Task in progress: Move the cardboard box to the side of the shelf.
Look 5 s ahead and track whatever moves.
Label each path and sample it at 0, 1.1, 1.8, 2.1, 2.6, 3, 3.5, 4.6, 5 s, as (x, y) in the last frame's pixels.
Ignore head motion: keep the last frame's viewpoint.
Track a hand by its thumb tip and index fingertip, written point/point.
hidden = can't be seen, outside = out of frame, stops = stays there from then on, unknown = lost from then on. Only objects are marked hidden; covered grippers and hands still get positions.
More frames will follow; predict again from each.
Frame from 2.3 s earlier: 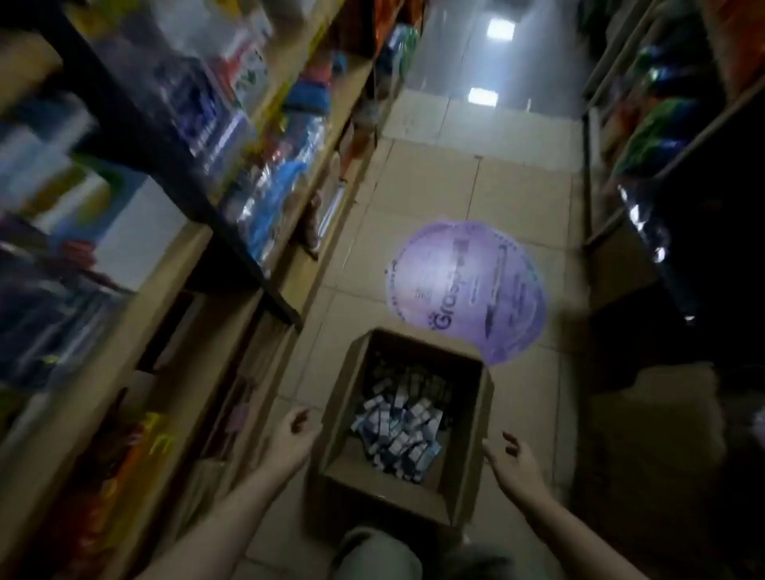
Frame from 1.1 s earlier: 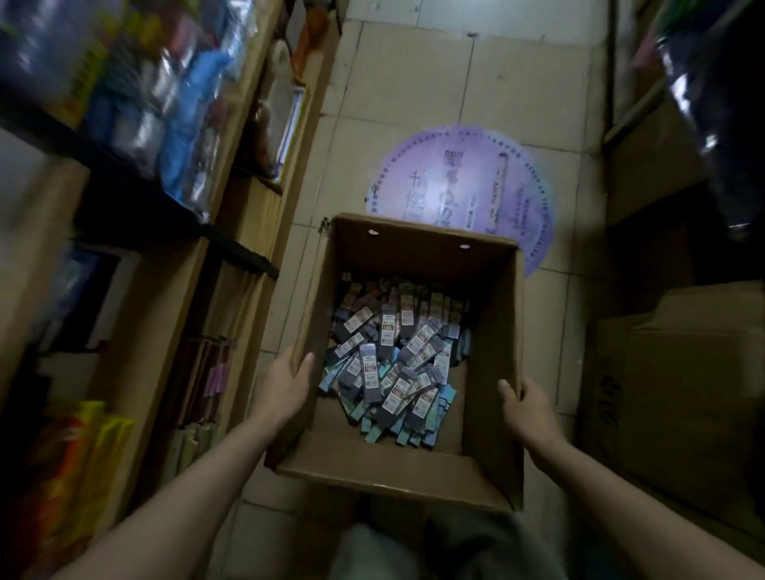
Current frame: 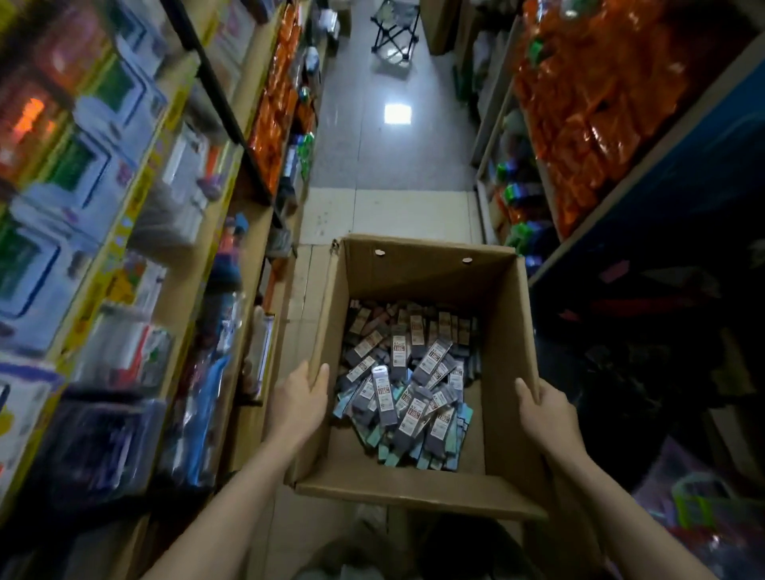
open cardboard box: (421, 373) (410, 30) outside outside outside outside outside outside outside
left hand: (323, 364)/(322, 383) (352, 20)/(348, 34) outside outside outside outside outside outside outside
right hand: (518, 379)/(513, 399) (468, 28)/(465, 37) outside outside outside outside outside outside outside

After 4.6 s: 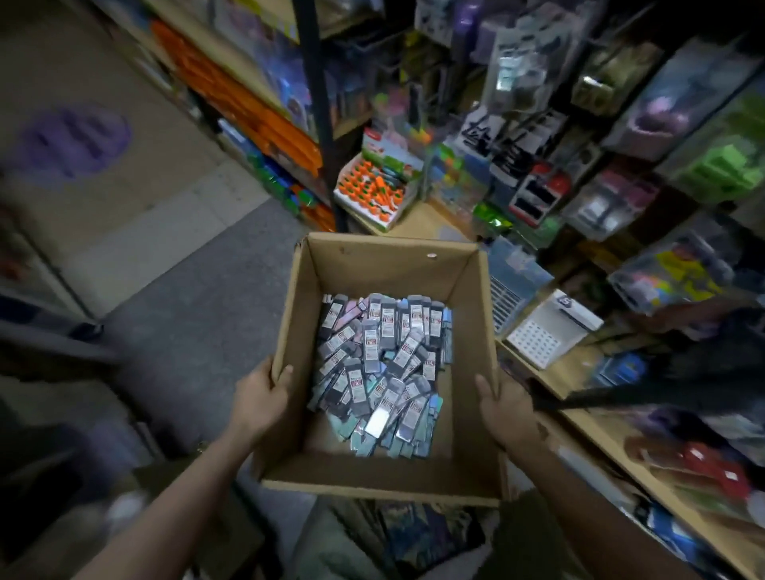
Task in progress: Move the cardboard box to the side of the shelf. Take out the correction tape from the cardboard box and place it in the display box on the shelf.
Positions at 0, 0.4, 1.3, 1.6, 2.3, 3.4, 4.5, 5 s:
open cardboard box: (385, 365) (359, 353) (368, 369) (369, 370) (355, 336) stops
slim mint green case: hidden hidden hidden hidden hidden hidden (387, 368) (378, 352)
grey labelled case: hidden hidden hidden hidden (377, 383) (362, 378) (365, 382) (359, 357)
left hand: (288, 365)/(284, 370) (291, 369)/(286, 371) (330, 392)/(325, 391) (332, 399)/(322, 395) (384, 387)/(372, 384) (364, 378)/(361, 370) (367, 383)/(364, 382) (360, 357)/(359, 352)
right hand: (479, 374)/(482, 380) (423, 339)/(429, 341) (408, 356)/(411, 356) (408, 358)/(413, 349) (384, 372)/(391, 363) (381, 366)/(383, 362) (386, 375)/(388, 368) (378, 354)/(376, 335)

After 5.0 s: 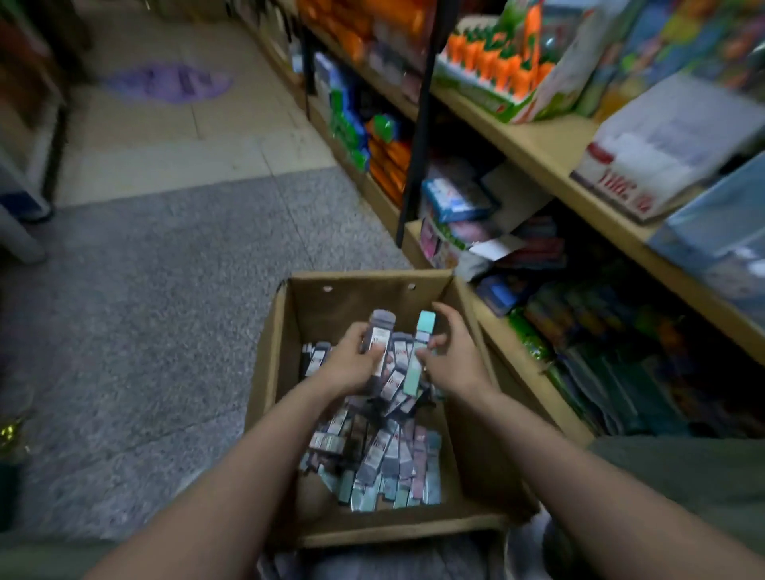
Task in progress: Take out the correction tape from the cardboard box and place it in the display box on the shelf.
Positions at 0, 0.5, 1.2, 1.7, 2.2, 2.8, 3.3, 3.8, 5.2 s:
slim mint green case: (418, 353) (575, 183) outside outside outside stops
grey labelled case: (378, 341) (521, 192) (632, 205) (643, 216) (650, 193) (717, 110) (686, 85) (673, 94) hidden
left hand: (381, 342)/(381, 333) (536, 183)/(541, 166) (641, 200)/(658, 178) (654, 214)/(666, 192) (660, 198)/(671, 171) (666, 139)/(661, 122) (632, 163)/(635, 116) (629, 172)/(636, 138) (525, 225)/(533, 221)
right hand: (420, 351)/(428, 309) (571, 175)/(626, 116) outside outside outside (739, 65)/(739, 68) (712, 42)/(724, 36) (693, 52)/(704, 64) (607, 117)/(602, 105)

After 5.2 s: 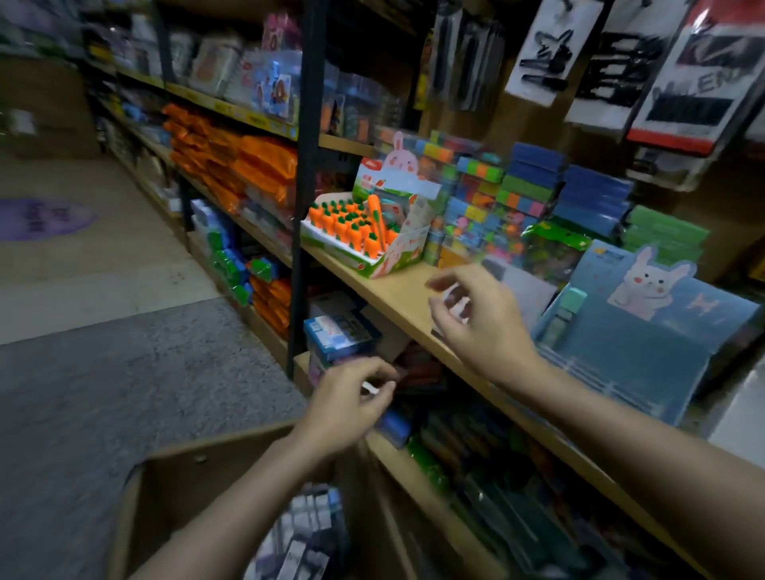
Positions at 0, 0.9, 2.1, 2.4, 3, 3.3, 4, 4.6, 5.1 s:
slim pink case: hidden hidden outside outside outside outside (279, 571) (419, 404) (433, 330)
slim pink case: hidden hidden outside outside outside outside (286, 576) (432, 413) (455, 341)
grey labelled case: hidden hidden outside outside outside outside outside (486, 415) (562, 285)
left hand: (392, 384)/(398, 379) outside outside outside outside outside outside/(284, 571) (428, 391)/(436, 398) (449, 328)/(457, 331)
right hand: (434, 298)/(429, 289) outside outside outside outside outside (323, 565)/(336, 535) (490, 385)/(504, 361) (571, 265)/(600, 252)

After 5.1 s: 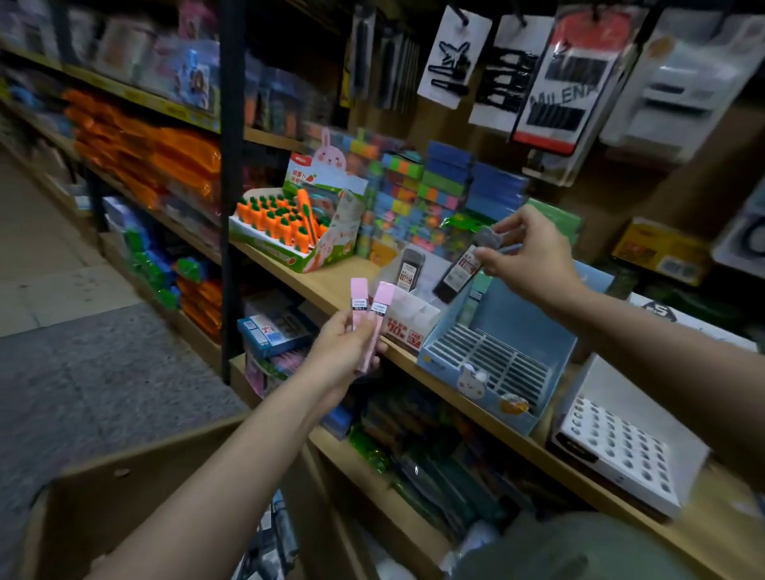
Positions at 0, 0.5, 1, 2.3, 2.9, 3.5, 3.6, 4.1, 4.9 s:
slim pink case: (359, 315) (341, 292) (364, 306) (514, 306) (503, 311) stops
slim pink case: (377, 322) (352, 299) (362, 307) (440, 336) (438, 332) (475, 322) (512, 310) (520, 316) hidden
grey labelled case: (465, 267) (409, 259) (404, 275) stops
left hand: (373, 312)/(381, 315) (359, 299)/(365, 292) (368, 309)/(380, 305) (435, 340)/(444, 347) (433, 336)/(442, 343) (453, 338)/(453, 325) (458, 357)/(460, 327) (464, 398)/(476, 356) (448, 413)/(464, 370)
right hand: (473, 250)/(494, 237) (414, 242)/(424, 227) (411, 247)/(415, 237) (523, 291)/(519, 275) (508, 300)/(513, 291) (487, 304)/(492, 286) (523, 292)/(529, 275) (531, 300)/(536, 288) (500, 313)/(508, 284)

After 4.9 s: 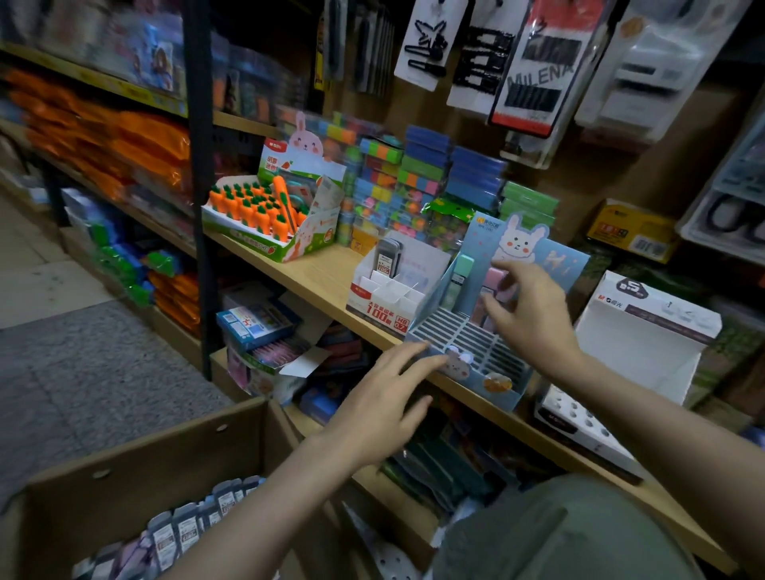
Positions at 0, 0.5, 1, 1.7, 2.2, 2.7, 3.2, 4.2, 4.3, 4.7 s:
grey labelled case: hidden hidden hidden outside outside outside outside (312, 359) (349, 344) (412, 329)
grey labelled case: hidden (224, 555) (224, 555) (224, 560) outside outside outside (330, 370) (366, 360) (431, 342)
slim light blue case: hidden hidden (269, 504) (269, 504) (269, 504) (261, 490) (252, 506) (366, 358) (410, 339) (547, 282)
left hand: (435, 394)/(449, 352) outside outside outside (187, 574)/(166, 561) outside/(161, 570) outside/(163, 570) (334, 365)/(325, 349) (367, 353)/(358, 338) (431, 336)/(426, 315)
right hand: (482, 295)/(490, 266) (238, 537)/(240, 544) outside (225, 565)/(244, 540) outside/(198, 579) (222, 524)/(249, 493) (244, 534)/(254, 499) (368, 345)/(372, 310) (413, 326)/(423, 290) (543, 283)/(560, 258)

